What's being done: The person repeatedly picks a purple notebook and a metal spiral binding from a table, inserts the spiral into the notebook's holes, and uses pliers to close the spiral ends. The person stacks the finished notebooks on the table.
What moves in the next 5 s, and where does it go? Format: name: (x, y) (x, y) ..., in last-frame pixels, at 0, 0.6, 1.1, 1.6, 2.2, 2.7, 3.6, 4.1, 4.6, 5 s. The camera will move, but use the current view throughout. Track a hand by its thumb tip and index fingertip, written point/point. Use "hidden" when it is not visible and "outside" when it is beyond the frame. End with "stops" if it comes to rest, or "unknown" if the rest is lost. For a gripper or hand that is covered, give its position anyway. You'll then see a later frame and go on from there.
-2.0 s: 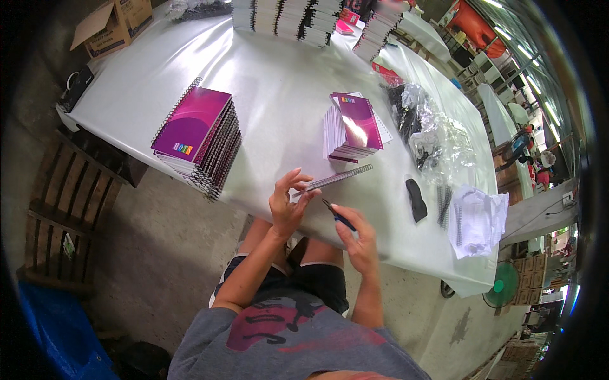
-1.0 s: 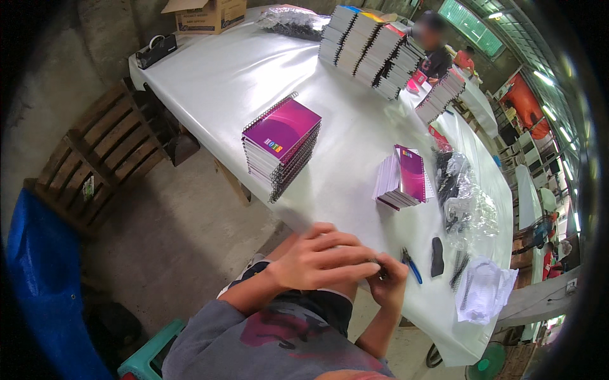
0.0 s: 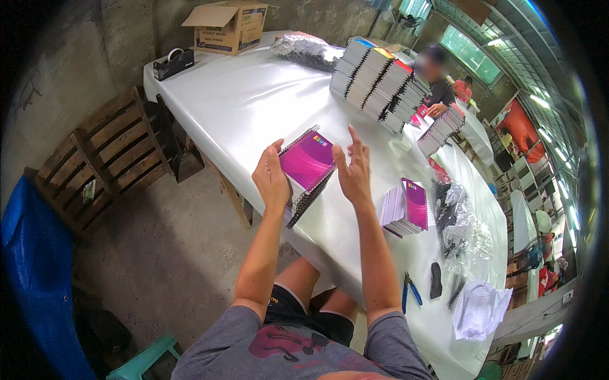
purple notebook: (416, 204) (416, 204) (416, 204) (416, 204) (416, 204) (416, 204) (417, 204) (372, 264) (370, 261) (371, 266)
left hand: (269, 146)/(282, 144) (270, 148)/(285, 146) (252, 171)/(268, 163) (248, 177)/(264, 165) (245, 188)/(268, 183) (218, 188)/(232, 169) (377, 306)/(386, 285) (378, 274)/(387, 261) (380, 275)/(390, 255) (385, 281)/(379, 262)
right hand: (332, 146)/(349, 131) (336, 144)/(323, 140) (345, 158)/(320, 154) (342, 164)/(315, 166) (332, 173)/(308, 177) (350, 172)/(357, 163) (418, 223)/(432, 213) (381, 282)/(391, 265) (374, 278)/(387, 262) (389, 285)/(400, 266)

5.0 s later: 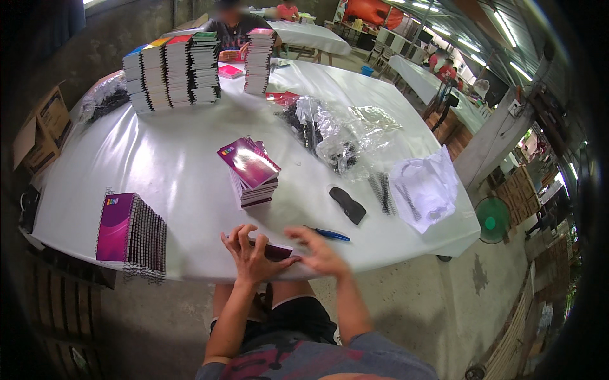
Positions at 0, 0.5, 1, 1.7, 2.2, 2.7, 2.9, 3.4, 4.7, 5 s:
black rubber pad: (347, 205) (347, 205) (347, 205) (347, 205) (347, 205) (347, 205) (347, 205) (347, 205) (312, 243) (308, 245)
metal spiral coil: hidden hidden (395, 181) (306, 245) (299, 241) (298, 239) (298, 239) (301, 247) (309, 261) (310, 262)
right hand: (302, 249)/(295, 225) (362, 192)/(369, 180) (396, 184)/(395, 172) (303, 249)/(298, 238) (293, 244)/(292, 236) (293, 245)/(290, 235) (294, 246)/(289, 236) (296, 246)/(289, 235) (301, 247)/(296, 241) (296, 247)/(289, 244)

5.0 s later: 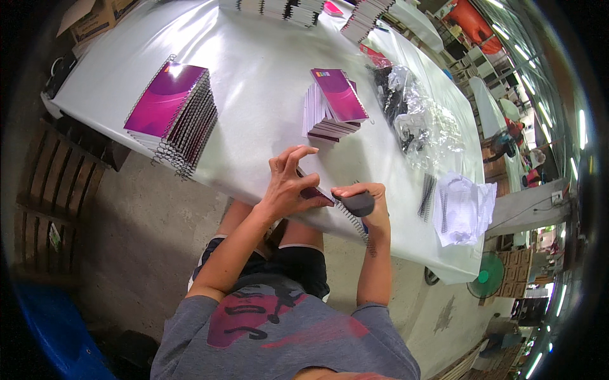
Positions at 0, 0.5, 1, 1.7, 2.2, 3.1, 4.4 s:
purple notebook: (311, 191) (312, 186) (315, 188) (313, 189) (313, 189) (315, 193) (311, 167)
black rubber pad: (355, 202) (349, 188) (349, 194) (332, 177) (347, 182) (319, 167) (388, 180)
metal spiral coil: (352, 219) (353, 215) (349, 213) (340, 207) (341, 209) (329, 194) (319, 163)
left hand: (327, 204)/(311, 188) (328, 199)/(311, 179) (323, 198)/(310, 179) (320, 198)/(308, 171) (322, 200)/(304, 169) (322, 195)/(290, 160) (292, 168)/(291, 157)
right hand: (344, 199)/(340, 192) (344, 194)/(338, 186) (339, 189)/(333, 182) (333, 185)/(326, 176) (331, 183)/(325, 174) (322, 175)/(315, 168) (371, 202)/(386, 185)

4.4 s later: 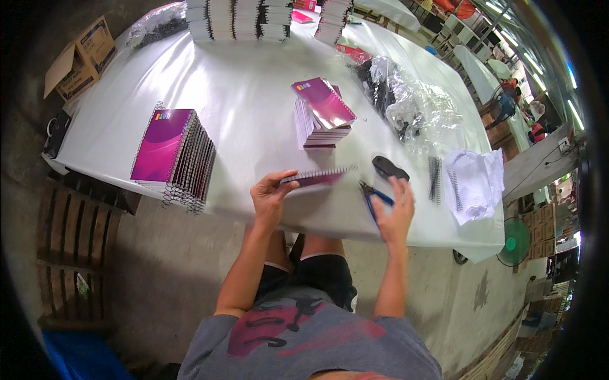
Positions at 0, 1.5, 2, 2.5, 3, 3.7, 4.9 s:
purple notebook: (314, 179) (309, 176) (316, 200) (161, 209) (158, 138) stops
blue-handled pliers: (373, 198) (340, 214) (381, 208) stops
metal spiral coil: (321, 173) (313, 166) (324, 184) (175, 150) (144, 125) (149, 132) hidden
left hand: (296, 183)/(293, 173) (285, 178)/(282, 166) (264, 203)/(265, 194) (145, 232)/(136, 223) (133, 161)/(130, 156) (150, 169)/(139, 153) (137, 304)/(99, 280)
right hand: (380, 199)/(391, 180) (334, 218)/(337, 198) (346, 204)/(365, 172) (208, 167)/(251, 53) (179, 97)/(183, 87) (196, 81)/(180, 102) (348, 114)/(365, 111)

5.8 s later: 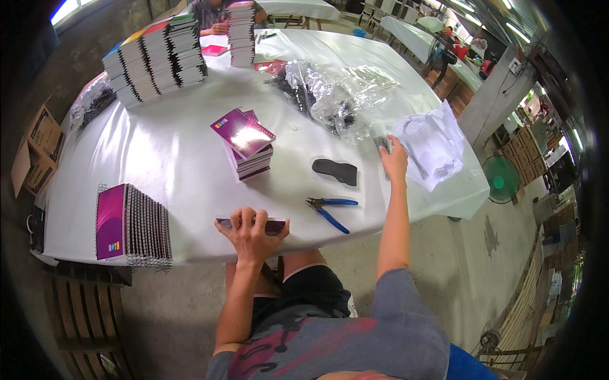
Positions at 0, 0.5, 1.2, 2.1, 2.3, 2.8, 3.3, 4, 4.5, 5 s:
purple notebook: (255, 225) (250, 230) (239, 228) (238, 226) (238, 224) (242, 230) (238, 235) stops
black rubber pad: (335, 171) (335, 171) (335, 171) (335, 171) (335, 171) (330, 165) (287, 210) (289, 208) (265, 206) (259, 216)
metal spiral coil: hidden (390, 160) (307, 208) (288, 216) (300, 216) (303, 231) (312, 216) (305, 230) (286, 219) (296, 225)
left hand: (283, 224)/(263, 220) (280, 224)/(262, 222) (279, 222)/(259, 218) (278, 221)/(258, 217) (280, 224)/(259, 216) (279, 230)/(257, 217) (279, 229)/(255, 222) (274, 224)/(248, 215) (272, 227)/(247, 218) (271, 226)/(237, 211)
right hand: (375, 151)/(384, 138) (396, 143)/(394, 136) (308, 207)/(299, 200) (283, 217)/(279, 203) (286, 219)/(281, 214) (347, 170)/(337, 158) (291, 209)/(286, 208) (285, 206)/(277, 204) (281, 206)/(271, 203) (268, 205)/(261, 204)

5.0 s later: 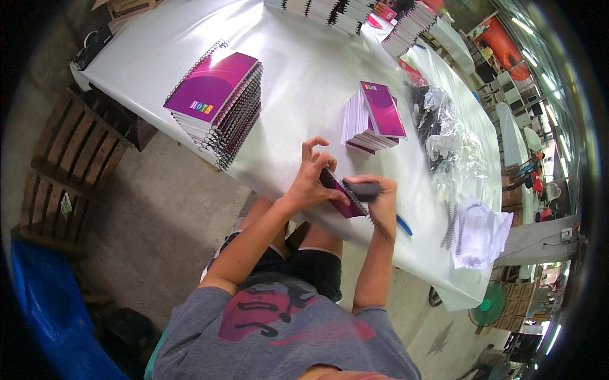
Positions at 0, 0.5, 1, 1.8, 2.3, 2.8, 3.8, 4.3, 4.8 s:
purple notebook: (341, 194) (342, 195) (342, 197) (345, 179) (346, 175) (344, 167) (357, 197) (297, 190) (222, 77)
blue-handled pliers: (402, 223) (402, 223) (402, 223) (389, 218) (364, 203) (354, 213) hidden hidden (383, 225)
black rubber pad: (364, 190) (372, 184) (342, 169) (413, 203) stops
metal spiral coil: (369, 217) (359, 205) (348, 195) (354, 172) (355, 170) (353, 170) (368, 182) hidden hidden
left hand: (348, 201)/(332, 167) (347, 203)/(324, 158) (346, 204)/(324, 159) (329, 169)/(326, 154) (338, 185)/(339, 169) (334, 188)/(335, 177) (306, 172)/(299, 155) (258, 184)/(236, 156) (165, 98)/(182, 82)
right hand: (359, 183)/(355, 178) (357, 182)/(351, 173) (348, 178)/(343, 167) (383, 221)/(395, 209) (347, 214)/(355, 193) (342, 219)/(345, 197) (387, 216)/(391, 190) (274, 188)/(278, 107) (240, 52)/(251, 37)

